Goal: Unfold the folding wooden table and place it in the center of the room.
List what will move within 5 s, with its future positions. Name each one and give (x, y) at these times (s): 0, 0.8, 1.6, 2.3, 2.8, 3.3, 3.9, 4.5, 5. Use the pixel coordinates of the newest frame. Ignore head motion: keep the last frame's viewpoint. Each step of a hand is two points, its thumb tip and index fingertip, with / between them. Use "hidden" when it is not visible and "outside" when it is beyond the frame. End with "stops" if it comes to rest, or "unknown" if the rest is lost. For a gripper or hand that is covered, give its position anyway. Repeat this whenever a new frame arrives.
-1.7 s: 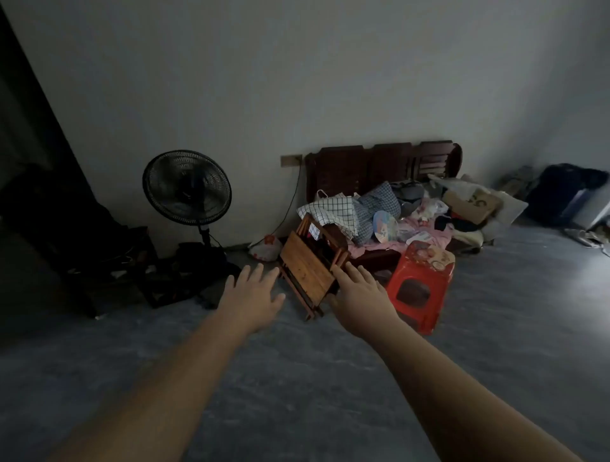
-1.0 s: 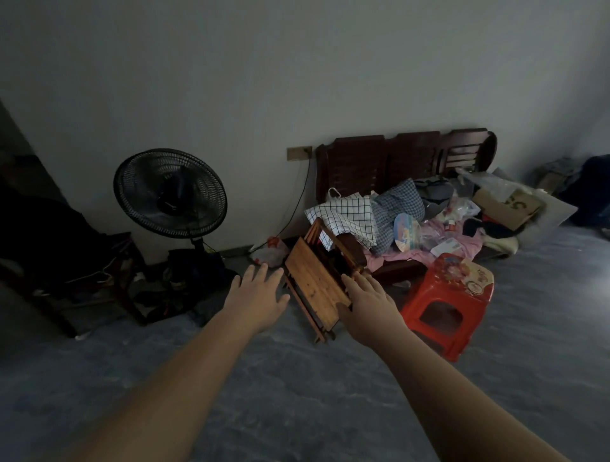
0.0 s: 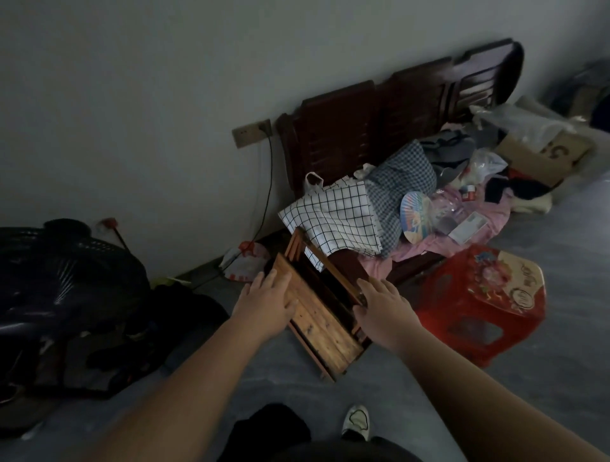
folding wooden table: (321, 307) (321, 307) (323, 304) (302, 312) (299, 320) (324, 351) outside outside outside
left hand: (297, 296)/(289, 266) (312, 265)/(319, 255) (324, 257)/(327, 260) (296, 273)/(297, 277) (291, 277)/(293, 274) (316, 304)/(318, 303) outside outside outside
right hand: (354, 304)/(361, 275) (342, 282)/(348, 275) (354, 288)/(350, 288) (314, 299)/(316, 297) (303, 314)/(306, 311) (325, 356)/(329, 356) outside outside outside

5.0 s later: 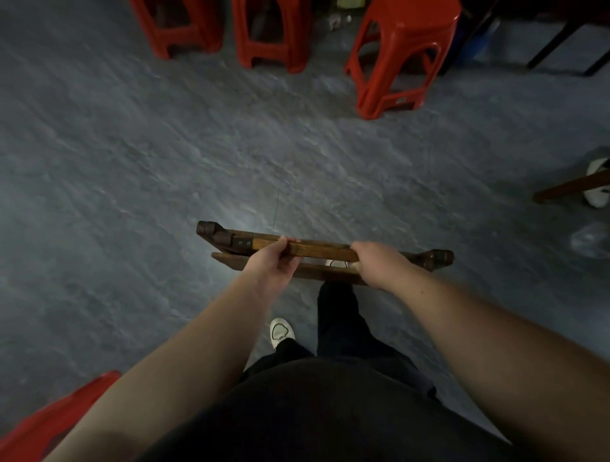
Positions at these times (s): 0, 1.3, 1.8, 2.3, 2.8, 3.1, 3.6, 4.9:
folding wooden table: (322, 254) (276, 194) (273, 196) stops
left hand: (288, 239)/(292, 238) (247, 161)/(249, 167) (244, 166)/(236, 175) (242, 178)/(225, 168) (315, 153)/(283, 151) (371, 162)/(334, 164) (440, 189)/(401, 194) (359, 208)/(338, 217)
right hand: (353, 263)/(352, 259) (288, 179)/(294, 175) (301, 173)/(299, 164) (309, 141)/(302, 127) (351, 107)/(330, 96) (392, 107)/(362, 96) (453, 129)/(421, 116) (362, 192)/(343, 182)

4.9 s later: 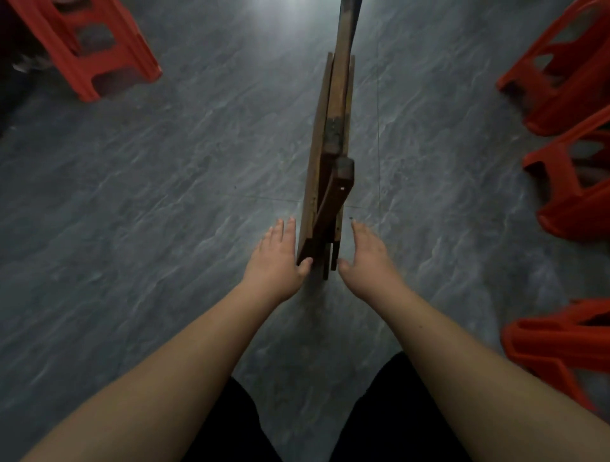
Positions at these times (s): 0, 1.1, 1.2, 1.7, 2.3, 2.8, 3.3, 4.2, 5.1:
folding wooden table: (329, 152) (332, 147) (331, 149) (325, 129) (327, 100) (336, 75) (368, 67) (374, 106) (351, 145)
left hand: (309, 257)/(288, 215) (283, 237)/(279, 192) (272, 235)/(269, 189) (208, 204)/(225, 152) (190, 176)/(210, 112) (205, 154)/(229, 85) (248, 141)/(278, 70) (294, 179)/(318, 120) (312, 237)/(322, 186)
right hand: (339, 258)/(356, 221) (363, 240)/(380, 201) (374, 239)/(391, 200) (411, 228)/(423, 173) (447, 196)/(431, 131) (453, 145)/(425, 72) (469, 152)/(452, 66) (407, 204)/(416, 128) (375, 249)/(369, 187)

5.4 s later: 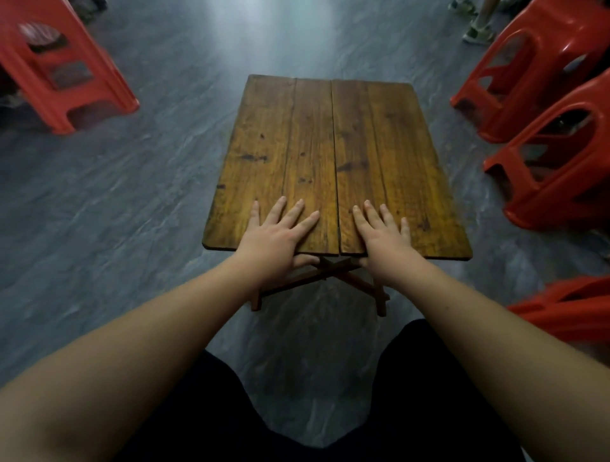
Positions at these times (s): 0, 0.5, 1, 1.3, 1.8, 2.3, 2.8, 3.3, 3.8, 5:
folding wooden table: (335, 162) (335, 167) (334, 168) (334, 164) (333, 159) (326, 143) (306, 112) (295, 83) (281, 58) (279, 47)
left hand: (320, 254)/(317, 206) (325, 263)/(317, 219) (326, 258)/(318, 215) (333, 259)/(317, 215) (331, 253)/(317, 210) (324, 225)/(310, 190) (297, 176)/(286, 149) (292, 132)/(280, 108) (270, 94)/(262, 72) (268, 79)/(262, 57)
right hand: (356, 255)/(356, 203) (338, 261)/(355, 217) (340, 260)/(353, 224) (341, 264)/(353, 228) (343, 259)/(353, 221) (338, 230)/(345, 201) (311, 183)/(318, 156) (305, 141)/(310, 118) (281, 101)/(288, 82) (280, 84)/(286, 67)

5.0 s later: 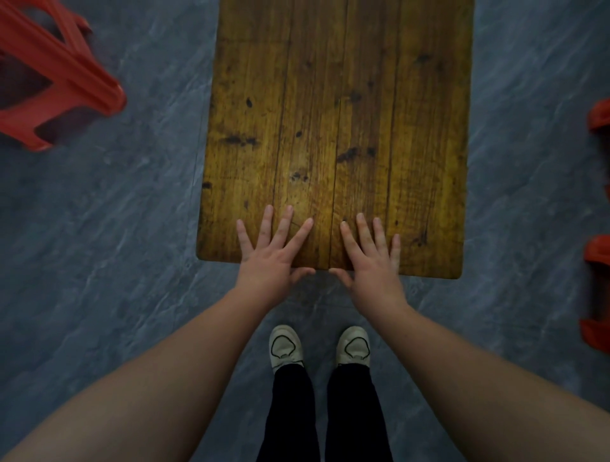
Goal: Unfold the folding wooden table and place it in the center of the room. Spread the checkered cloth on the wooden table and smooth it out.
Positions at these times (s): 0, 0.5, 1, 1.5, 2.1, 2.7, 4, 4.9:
left hand: (315, 264)/(308, 215) (313, 263)/(305, 216) (315, 145)/(302, 92) (319, 123)/(313, 89) (279, 79)/(265, 64) unknown
right hand: (333, 266)/(346, 223) (336, 259)/(353, 218) (367, 138)/(388, 99) (353, 134)/(371, 100) (370, 72)/(381, 53) unknown

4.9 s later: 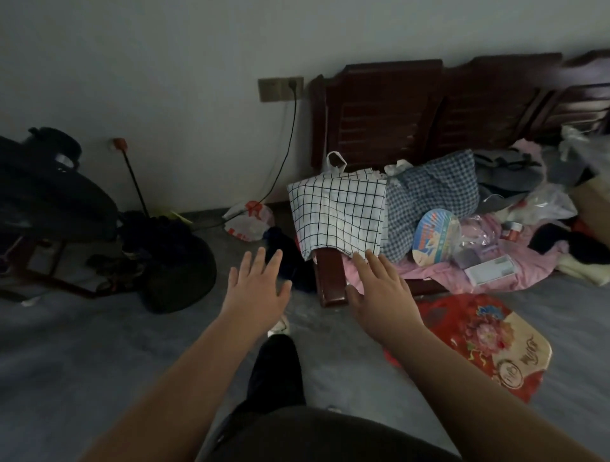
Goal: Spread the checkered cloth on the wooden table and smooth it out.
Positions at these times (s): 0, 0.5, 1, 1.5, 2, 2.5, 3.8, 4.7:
white cloth with black checkered grid: (340, 213) (340, 213) (340, 213) (334, 215) (324, 199) (330, 188) outside hidden
left hand: (288, 277)/(277, 244) (290, 215)/(288, 199) (296, 232)/(290, 232) (293, 226)/(296, 233) (297, 195)/(295, 198) (358, 147)/(352, 143) outside unknown
right hand: (349, 283)/(359, 249) (327, 211)/(336, 197) (317, 227)/(324, 214) (318, 232)/(325, 217) (319, 211)/(325, 193) (388, 157)/(387, 109) outside unknown

